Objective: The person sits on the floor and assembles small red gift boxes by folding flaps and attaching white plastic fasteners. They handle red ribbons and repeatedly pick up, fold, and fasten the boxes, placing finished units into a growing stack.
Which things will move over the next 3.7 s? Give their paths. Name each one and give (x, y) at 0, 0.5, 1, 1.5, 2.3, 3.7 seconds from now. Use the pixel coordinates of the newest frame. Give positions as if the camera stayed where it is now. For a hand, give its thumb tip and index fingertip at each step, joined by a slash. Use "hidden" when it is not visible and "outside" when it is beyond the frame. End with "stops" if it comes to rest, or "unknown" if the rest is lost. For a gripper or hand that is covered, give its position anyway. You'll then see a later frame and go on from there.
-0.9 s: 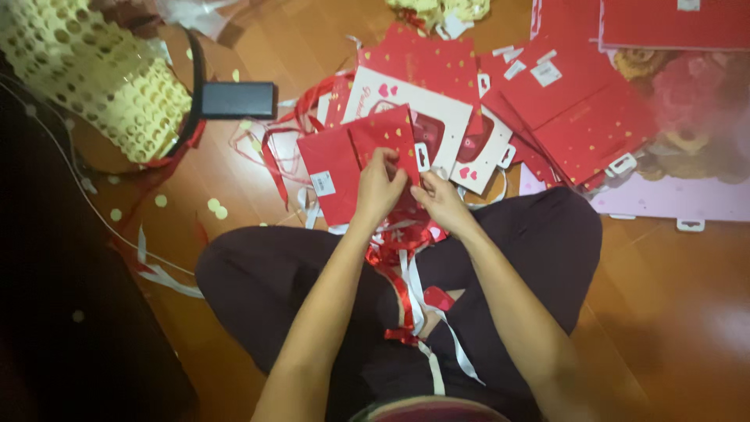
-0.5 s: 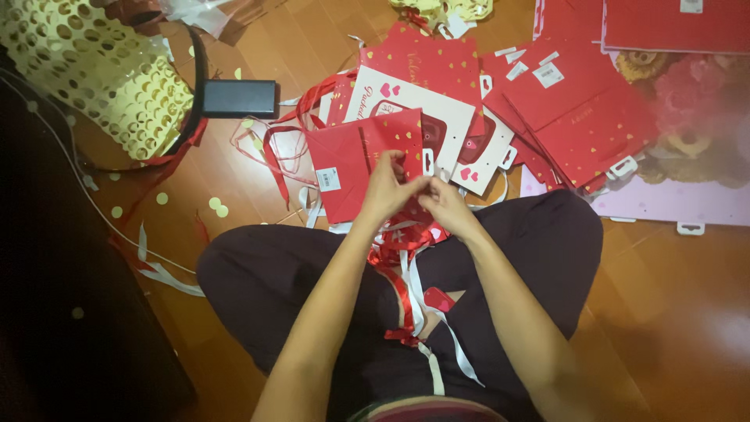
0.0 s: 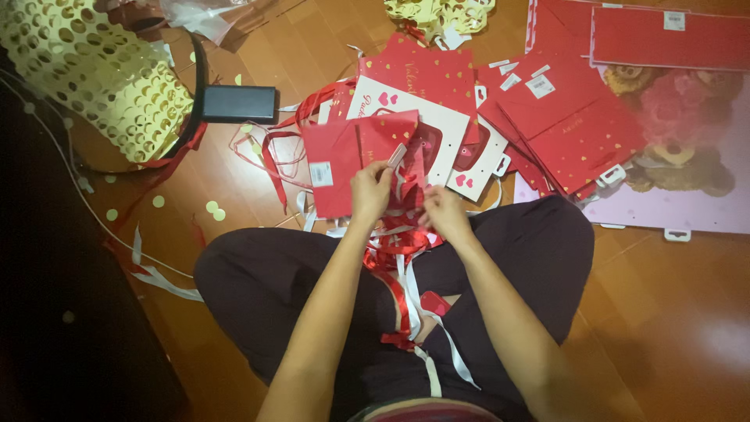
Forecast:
small red gift bag with gold hearts: (361, 164) (373, 148) (374, 150) (375, 149) (382, 150) (372, 152)
left hand: (389, 168)/(391, 163) (381, 163)/(379, 161) (391, 168)/(389, 164) (393, 169)/(392, 163) (403, 178)/(404, 172) (386, 166)/(386, 165)
right hand: (428, 200)/(422, 195) (394, 226)/(401, 223) (382, 227)/(386, 222) (381, 235)/(380, 228) (417, 183)/(423, 180) (418, 180)/(420, 161)

